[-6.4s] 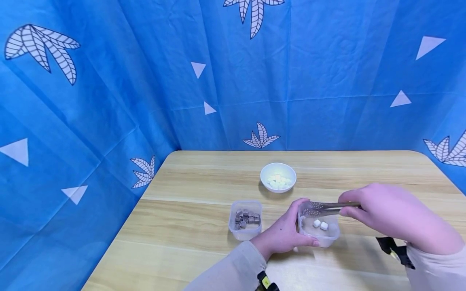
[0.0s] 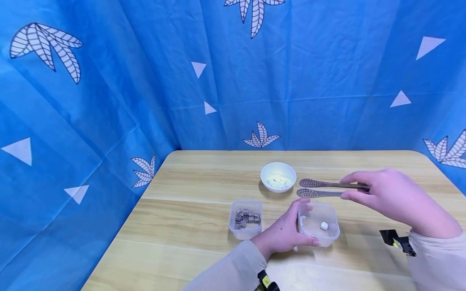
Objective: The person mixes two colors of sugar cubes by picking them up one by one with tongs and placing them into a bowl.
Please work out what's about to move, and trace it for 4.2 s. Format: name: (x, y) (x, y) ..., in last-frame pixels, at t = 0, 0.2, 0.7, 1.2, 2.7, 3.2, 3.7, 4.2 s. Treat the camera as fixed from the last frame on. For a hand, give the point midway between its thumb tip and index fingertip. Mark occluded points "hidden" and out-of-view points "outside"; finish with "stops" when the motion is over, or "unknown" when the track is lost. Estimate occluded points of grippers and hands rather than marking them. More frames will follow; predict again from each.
metal tongs: (331, 189) (338, 195) (341, 214) (330, 214) (311, 168) (308, 170) (313, 169) (321, 164)
right hand: (340, 192) (345, 198) (344, 214) (340, 214) (319, 171) (315, 174) (325, 173) (334, 170)

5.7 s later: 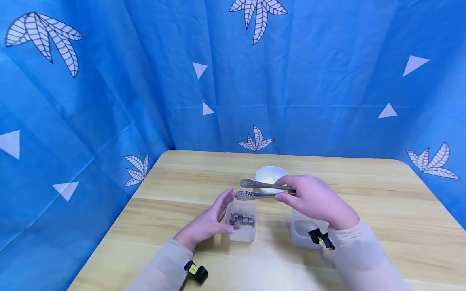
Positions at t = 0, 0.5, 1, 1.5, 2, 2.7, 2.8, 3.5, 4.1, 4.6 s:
metal tongs: (265, 190) (257, 203) (251, 205) (251, 205) (263, 193) (288, 176) (287, 176) (282, 179) (263, 199) (253, 207)
left hand: (230, 207) (235, 217) stops
right hand: (273, 193) (264, 204) (257, 208) (258, 208) (271, 195) (295, 181) (294, 181) (288, 183) (270, 199) (262, 209)

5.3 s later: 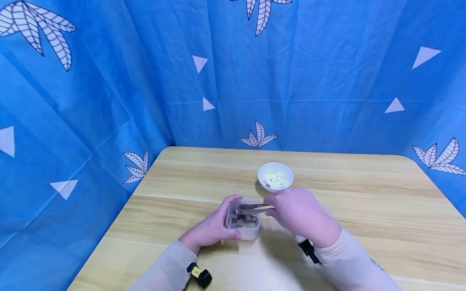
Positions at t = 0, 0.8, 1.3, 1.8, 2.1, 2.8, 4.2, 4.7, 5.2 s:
metal tongs: (256, 209) (276, 187) (295, 179) (295, 180) (287, 184) (257, 210) (259, 205) (283, 183) (300, 179)
right hand: (265, 214) (284, 192) (303, 186) (302, 187) (295, 189) (264, 213) (267, 209) (292, 186) (309, 183)

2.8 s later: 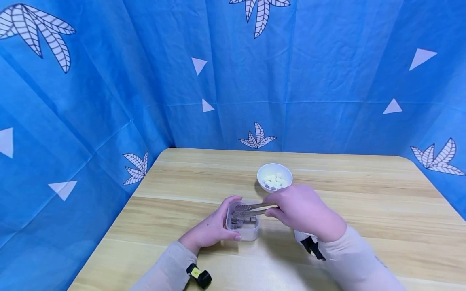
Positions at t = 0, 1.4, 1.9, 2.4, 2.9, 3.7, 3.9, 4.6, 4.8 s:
metal tongs: (256, 209) (258, 205) (282, 183) (299, 179) (301, 181) (267, 202) (259, 205) (252, 209) (253, 207)
right hand: (263, 212) (266, 208) (291, 186) (308, 183) (309, 184) (275, 205) (266, 209) (259, 216) (261, 215)

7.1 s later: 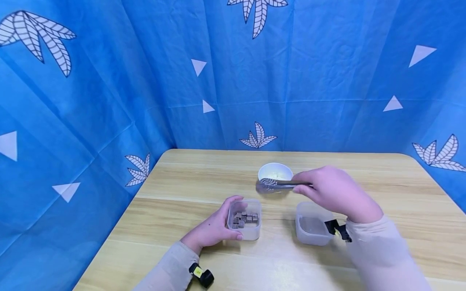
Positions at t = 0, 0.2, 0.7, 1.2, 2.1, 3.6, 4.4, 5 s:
metal tongs: (282, 185) (268, 199) (254, 218) (251, 218) (251, 218) (294, 177) (277, 188) (257, 209)
right hand: (290, 188) (277, 200) (262, 224) (259, 222) (260, 222) (302, 182) (284, 192) (266, 214)

